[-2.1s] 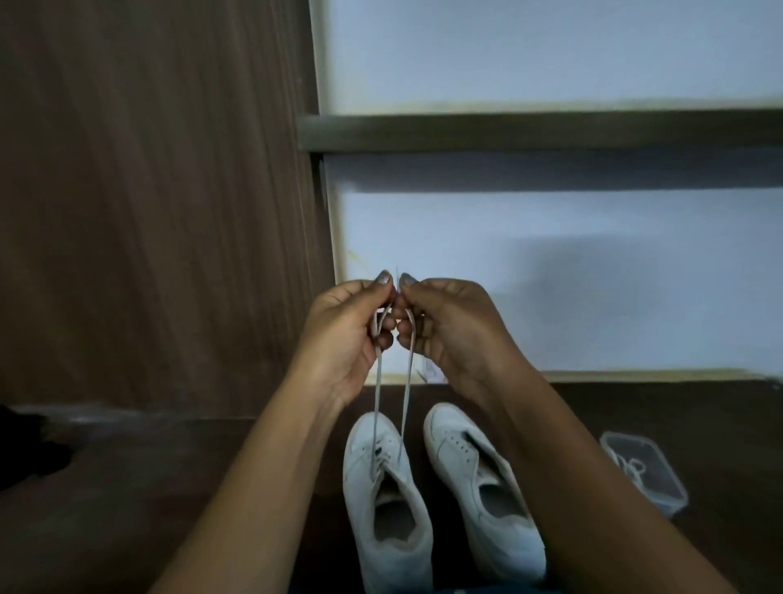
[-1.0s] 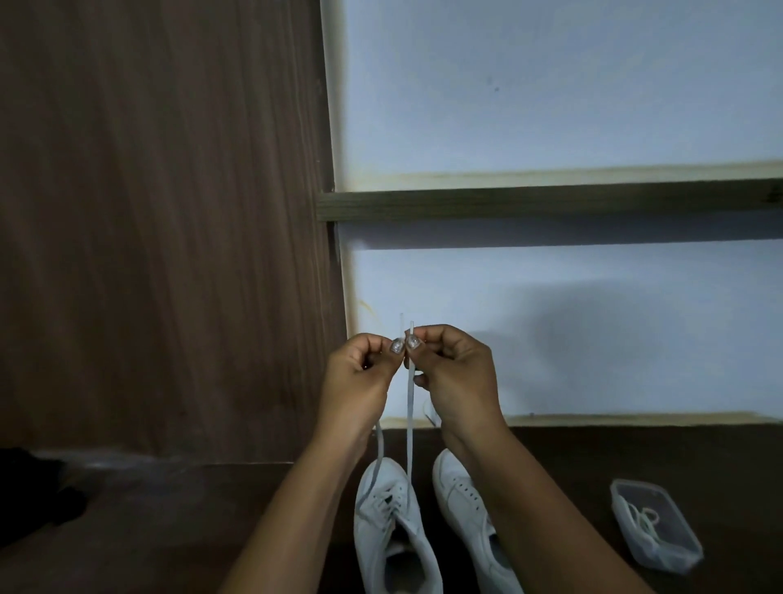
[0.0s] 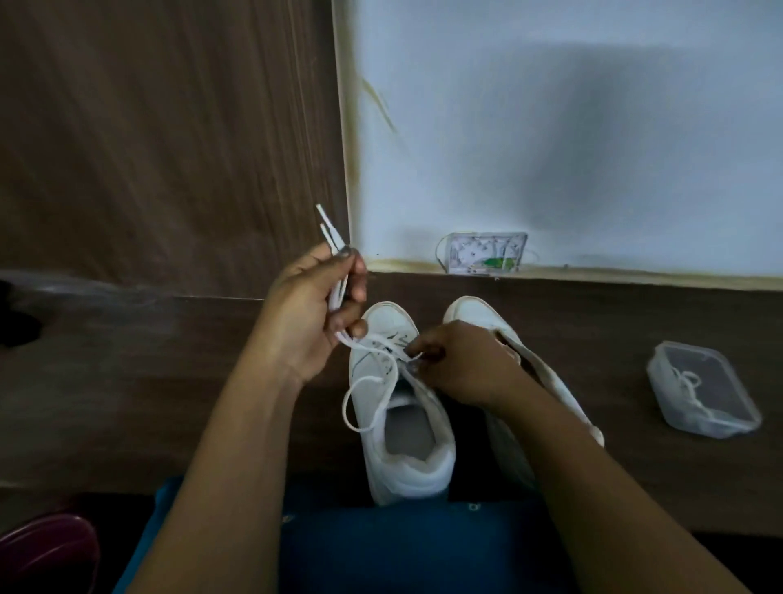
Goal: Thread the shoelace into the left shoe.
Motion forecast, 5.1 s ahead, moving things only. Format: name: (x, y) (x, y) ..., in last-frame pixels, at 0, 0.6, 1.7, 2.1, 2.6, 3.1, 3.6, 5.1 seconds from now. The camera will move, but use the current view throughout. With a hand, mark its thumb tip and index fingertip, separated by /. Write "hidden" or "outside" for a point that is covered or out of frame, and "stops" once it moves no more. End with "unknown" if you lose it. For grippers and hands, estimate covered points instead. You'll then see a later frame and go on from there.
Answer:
white shoelace: (373, 353) (379, 374) (387, 371) (388, 370) (386, 369) (386, 379) (388, 374) (386, 369)
left hand: (357, 255)/(366, 269) (396, 338)/(399, 345) (378, 360)/(394, 359) (377, 360)/(392, 360) (378, 347)/(390, 345) (401, 376)/(401, 359) (394, 354)/(397, 354) (369, 349)/(386, 353)
right hand: (414, 361)/(407, 358) (426, 361)/(419, 363) (425, 369)/(419, 347) (422, 375)/(422, 346) (423, 374)/(421, 347) (407, 377)/(408, 350) (420, 359)/(413, 350) (411, 348)/(400, 345)

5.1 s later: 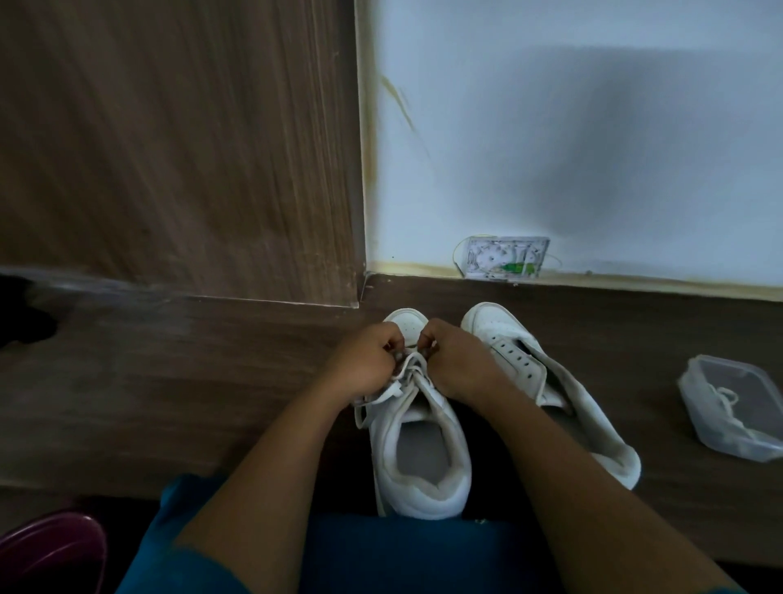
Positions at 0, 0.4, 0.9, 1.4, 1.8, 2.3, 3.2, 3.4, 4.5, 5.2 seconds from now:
white shoelace: (401, 376) (403, 373) (400, 370) (401, 374) (402, 378) (415, 377) (426, 356) (425, 358) (417, 370) (422, 283)
left hand: (384, 355)/(402, 359) (393, 347)/(408, 348) (382, 348)/(405, 341) (409, 345)/(410, 343) (391, 368)/(414, 362) (427, 432)/(434, 362) (407, 354)/(405, 343) (410, 361)/(419, 339) (427, 396)/(424, 366) (445, 156)/(456, 178)
right hand: (428, 355)/(417, 351) (424, 349)/(416, 337) (424, 354)/(413, 342) (430, 363)/(427, 378) (452, 392)/(444, 368) (424, 421)/(412, 362) (438, 356)/(444, 341) (438, 354)/(430, 336) (431, 363)/(438, 364) (469, 177)/(452, 211)

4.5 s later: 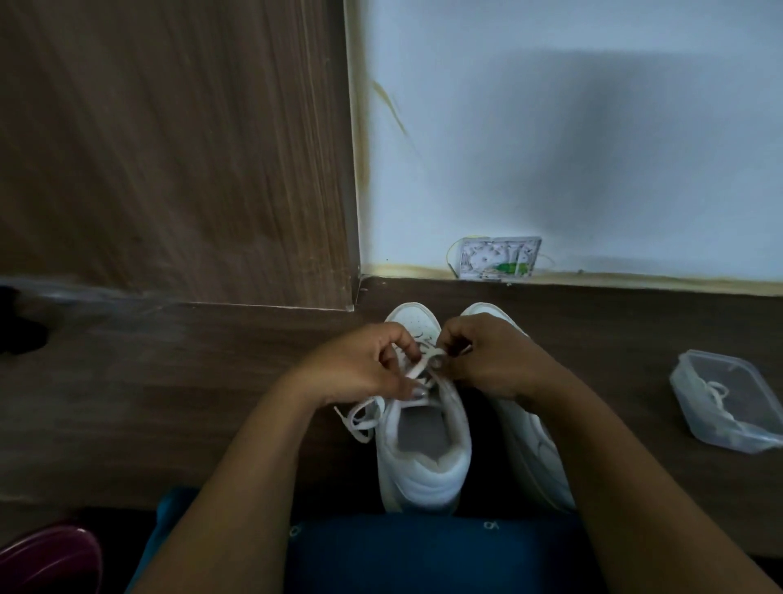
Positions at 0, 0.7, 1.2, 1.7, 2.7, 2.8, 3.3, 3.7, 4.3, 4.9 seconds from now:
white shoelace: (414, 372) (418, 286) (437, 286) (430, 340) (422, 367) (423, 366) (418, 376) (421, 378) (427, 377) (435, 379)
left hand: (424, 398)/(421, 368) (437, 161)/(449, 183) (396, 167)/(450, 104) (432, 239)/(451, 257) (400, 256)/(412, 274) (412, 269)/(423, 286) (410, 297)/(404, 318) (417, 366)/(418, 347) (407, 365)/(419, 381) (410, 382)/(421, 369)
right hand: (427, 364)/(434, 365) (462, 182)/(445, 216) (524, 122)/(504, 106) (443, 262)/(442, 257) (469, 260)/(466, 262) (461, 267)/(457, 264) (417, 362)/(440, 359) (442, 360)/(448, 364) (456, 359)/(452, 362) (453, 360)/(456, 368)

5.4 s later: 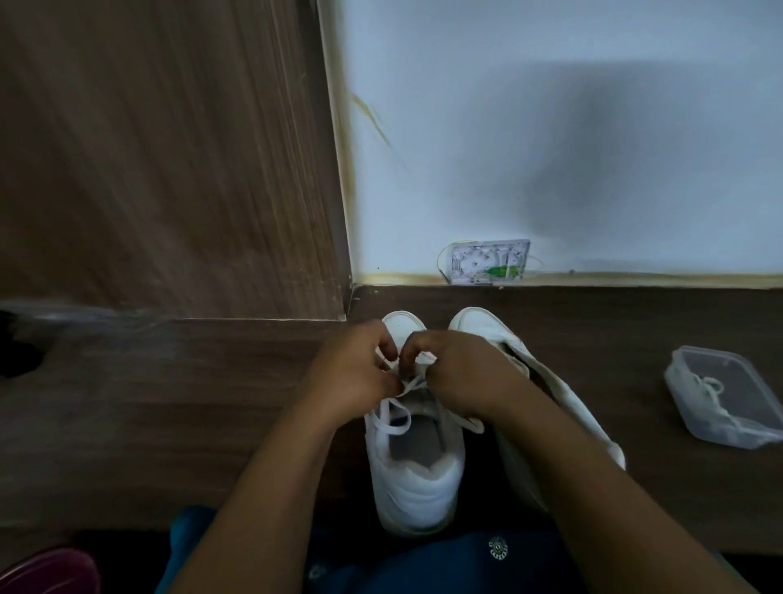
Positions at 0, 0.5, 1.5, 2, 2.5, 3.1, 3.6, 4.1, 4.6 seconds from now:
white shoelace: (410, 389) (388, 399) (404, 387) (400, 384) (391, 394) (396, 385) stops
left hand: (399, 385)/(398, 360) (391, 393)/(404, 371) (392, 387)/(409, 357) (403, 395)/(407, 370) (386, 353)/(396, 360) (394, 352)/(398, 354) (387, 354)/(397, 350) (389, 351)/(395, 350) (382, 349)/(395, 342)
right hand: (423, 371)/(399, 370) (393, 382)/(393, 383) (398, 393)/(405, 367) (401, 397)/(399, 353) (403, 399)/(391, 348) (402, 386)/(400, 341) (413, 376)/(408, 345) (434, 353)/(410, 342) (425, 346)/(408, 339)

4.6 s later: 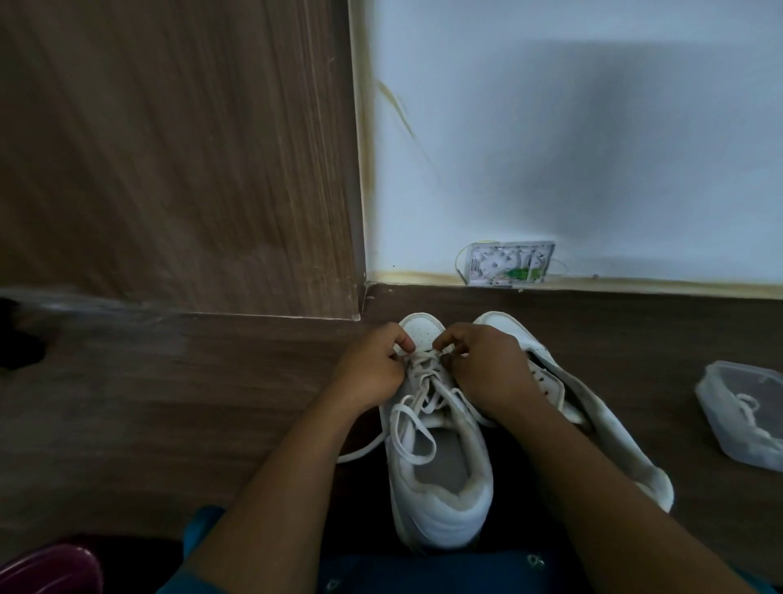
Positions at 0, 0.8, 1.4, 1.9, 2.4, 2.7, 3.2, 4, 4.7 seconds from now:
left hand: (403, 354)/(418, 347) (400, 350)/(413, 354) (394, 351)/(411, 353) (395, 354)/(414, 352) (396, 355)/(417, 351) (397, 360)/(421, 356) (402, 356)/(422, 352) (403, 357)/(422, 360) (411, 352)/(433, 354)

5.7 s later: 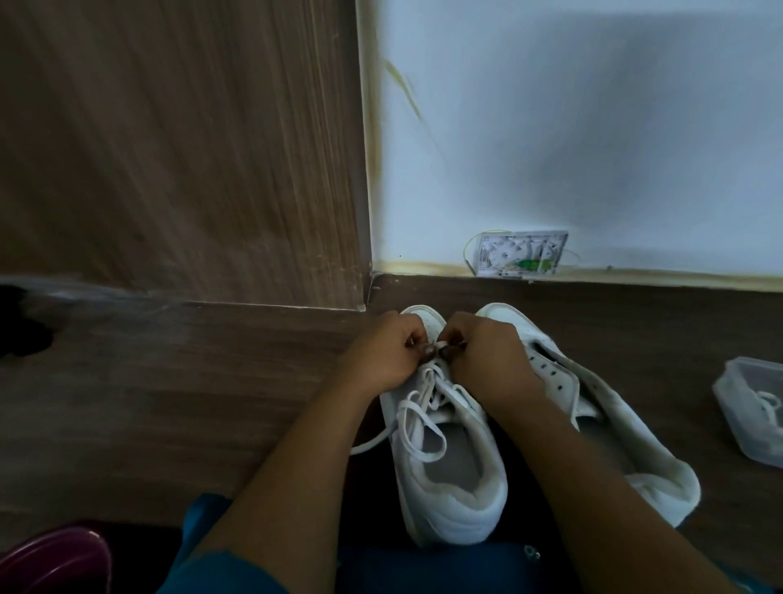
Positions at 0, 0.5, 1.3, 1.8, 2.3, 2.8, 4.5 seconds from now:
white shoelace: (427, 389) (426, 386) (422, 388) (430, 413) (420, 390) (425, 390) (447, 390)
left hand: (429, 345)/(427, 354) (426, 342)/(432, 353) (419, 343)/(428, 357) (430, 337)/(435, 331) (416, 344)/(433, 354) (414, 343)/(426, 347) (438, 407)/(437, 360)
right hand: (455, 346)/(442, 348) (457, 338)/(450, 334) (456, 339)/(454, 333) (456, 350)/(441, 350) (455, 341)/(446, 332) (456, 338)/(441, 328) (506, 367)/(527, 400)

